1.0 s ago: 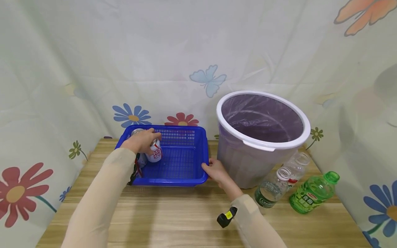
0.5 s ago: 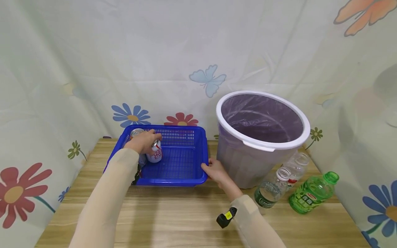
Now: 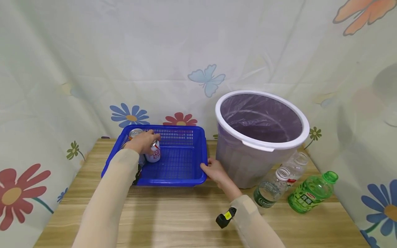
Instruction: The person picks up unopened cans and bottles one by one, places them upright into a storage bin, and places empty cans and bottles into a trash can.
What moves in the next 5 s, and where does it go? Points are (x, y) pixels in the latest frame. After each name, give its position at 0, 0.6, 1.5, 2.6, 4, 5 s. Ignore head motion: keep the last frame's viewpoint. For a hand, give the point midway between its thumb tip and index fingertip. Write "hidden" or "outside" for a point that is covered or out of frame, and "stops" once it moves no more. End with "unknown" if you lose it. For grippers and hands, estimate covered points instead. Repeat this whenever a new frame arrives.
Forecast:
left hand: (162, 147) (162, 145) (163, 141) (163, 138) (164, 138) (181, 130)

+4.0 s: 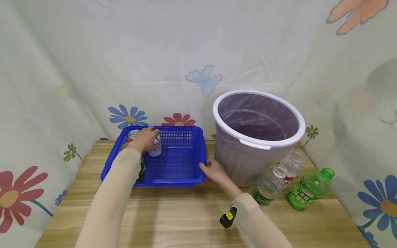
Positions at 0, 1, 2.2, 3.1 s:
left hand: (163, 139) (179, 130) (208, 114) (218, 107)
right hand: (204, 165) (209, 165) (213, 168) (228, 171)

